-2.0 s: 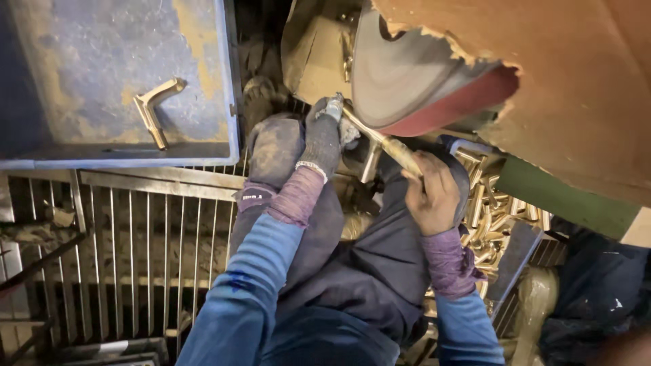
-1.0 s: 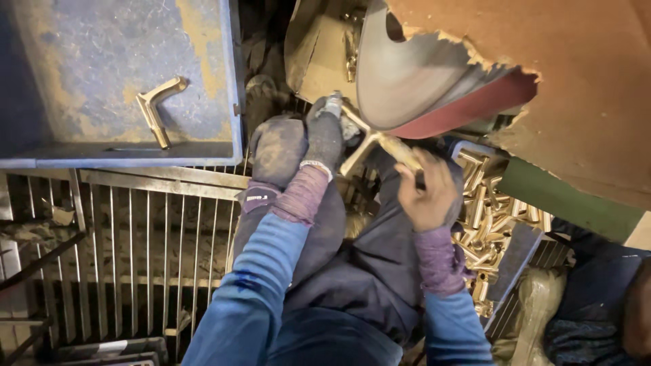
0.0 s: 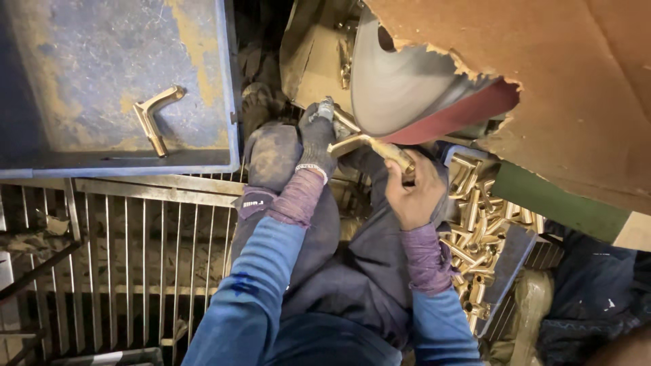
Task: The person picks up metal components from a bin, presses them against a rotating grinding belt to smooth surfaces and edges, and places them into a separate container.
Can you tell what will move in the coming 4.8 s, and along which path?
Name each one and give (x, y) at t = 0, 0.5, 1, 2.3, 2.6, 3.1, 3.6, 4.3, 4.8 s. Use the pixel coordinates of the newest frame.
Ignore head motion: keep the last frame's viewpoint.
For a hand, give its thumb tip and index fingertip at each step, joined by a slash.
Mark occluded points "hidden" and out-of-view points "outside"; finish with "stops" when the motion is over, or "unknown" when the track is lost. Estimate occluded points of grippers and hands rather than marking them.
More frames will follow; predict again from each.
brass lever handle: (358, 138) (352, 128) (372, 152) (333, 202) (319, 174) (237, 161) (185, 126) (142, 73) (142, 73)
wooden holder grip: (395, 156) (397, 150) (434, 181) (362, 242) (371, 222) (311, 209) (443, 251) (443, 266) (421, 270)
dirty cloth pad: (339, 124) (332, 117) (341, 163) (329, 269) (324, 252) (289, 256) (327, 247) (378, 235) (362, 217)
left hand: (328, 103)/(326, 102) (323, 94)/(325, 98) (336, 140)/(338, 126) (343, 266)/(341, 235) (336, 246)/(330, 219) (304, 241)/(302, 221) (329, 242)/(329, 222) (384, 238)/(388, 212) (365, 218)/(366, 194)
right hand: (391, 162)/(407, 152) (395, 154)/(409, 144) (432, 191)/(443, 182) (378, 220)/(353, 238) (364, 228)/(378, 214) (301, 222)/(311, 201) (436, 246)/(441, 246) (429, 257)/(442, 260) (411, 280)/(415, 250)

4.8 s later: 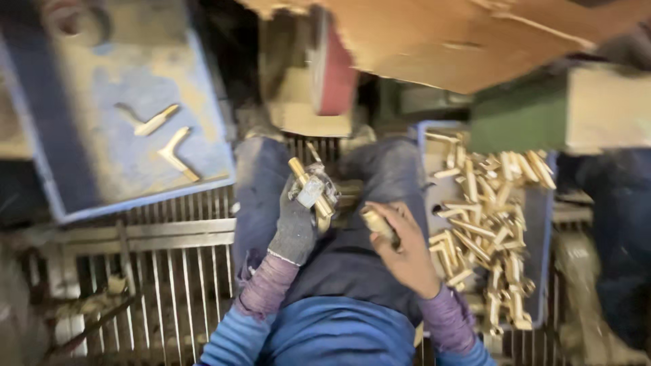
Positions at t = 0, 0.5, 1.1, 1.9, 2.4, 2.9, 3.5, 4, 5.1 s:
brass lever handle: (312, 191) (298, 202) (299, 205) (327, 199) (350, 153) (340, 135) (341, 142) (351, 139) (345, 139)
wooden holder grip: (378, 224) (349, 233) (338, 239) (353, 226) (381, 153) (378, 133) (379, 145) (385, 139) (385, 137)
dirty cloth pad: (319, 187) (298, 189) (301, 192) (281, 182) (308, 156) (306, 143) (309, 147) (314, 143) (315, 146)
left hand: (319, 185)/(320, 170) (304, 194)/(287, 177) (311, 200)/(293, 177) (287, 183)/(289, 159) (310, 153)/(305, 136) (308, 131)/(305, 125) (305, 132)/(305, 131) (308, 123)/(309, 125) (310, 133)/(307, 124)
right hand: (373, 235)/(368, 206) (341, 230)/(341, 222) (340, 244)/(330, 233) (345, 233)/(347, 222) (385, 160)/(385, 144) (373, 138)/(372, 126) (373, 131)/(372, 148) (388, 143)/(389, 135) (377, 147)/(384, 137)

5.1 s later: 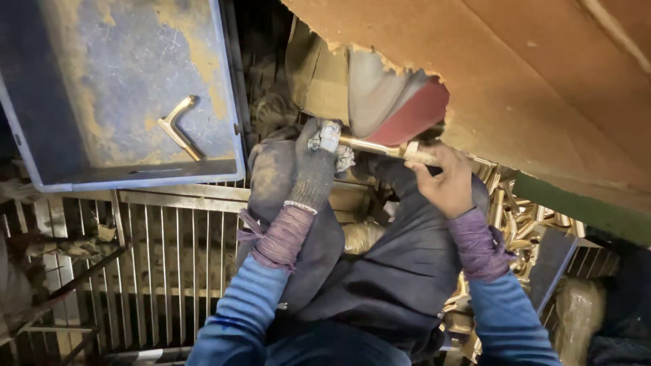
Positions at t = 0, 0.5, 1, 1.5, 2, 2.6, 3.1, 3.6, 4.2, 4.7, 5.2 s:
brass lever handle: (374, 148) (371, 160) (361, 158) (356, 151) (356, 148) (366, 158) (369, 158) (370, 162) (364, 161) (371, 169) (365, 160)
wooden holder grip: (423, 156) (423, 191) (396, 189) (386, 173) (388, 171) (398, 180) (401, 182) (403, 184) (397, 178) (402, 193) (397, 175)
dirty cloth pad: (337, 150) (341, 155) (345, 156) (343, 150) (344, 148) (349, 153) (351, 151) (354, 152) (354, 148) (349, 156) (352, 143)
left hand: (334, 134)/(331, 120) (331, 134)/(336, 129) (334, 125)/(343, 130) (331, 123)/(340, 128) (332, 121)/(340, 127) (336, 124)/(344, 127) (337, 124)/(345, 127) (339, 125)/(345, 125) (341, 123)/(346, 128) (339, 130)/(343, 136) (339, 120)/(347, 128)
right hand: (410, 164)/(422, 155) (425, 203)/(432, 186) (410, 200)/(405, 187) (394, 183)/(397, 169) (391, 181)/(400, 166) (398, 190)/(414, 177) (399, 190)/(417, 179) (399, 189)/(419, 181) (393, 183)/(411, 175) (413, 207)/(414, 193) (401, 186)/(411, 171)

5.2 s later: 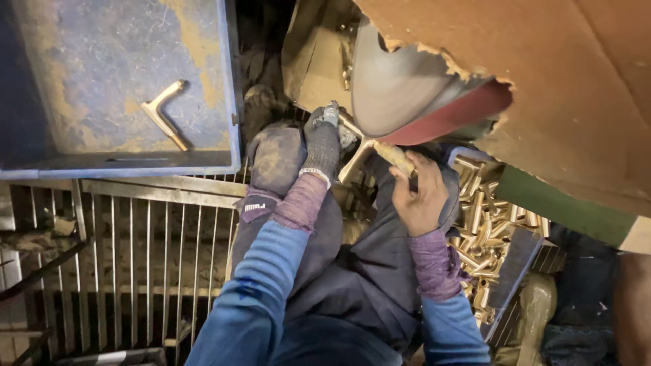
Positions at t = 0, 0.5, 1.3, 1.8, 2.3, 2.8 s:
brass lever handle: (361, 145) (361, 144) (354, 140) (353, 223) (378, 220) (391, 141)
wooden holder grip: (396, 159) (399, 159) (394, 158) (403, 247) (425, 229) (430, 151)
dirty cloth pad: (345, 130) (346, 129) (339, 125) (303, 213) (330, 228) (342, 136)
left hand: (333, 108)/(340, 115) (336, 106)/(339, 106) (333, 108)/(338, 113) (301, 205)/(305, 190) (329, 218)/(332, 197) (339, 115)/(341, 109)
right hand: (399, 169)/(410, 154) (397, 170)/(413, 155) (388, 161)/(406, 151) (401, 254)/(415, 249) (425, 235)/(438, 228) (433, 155)/(437, 148)

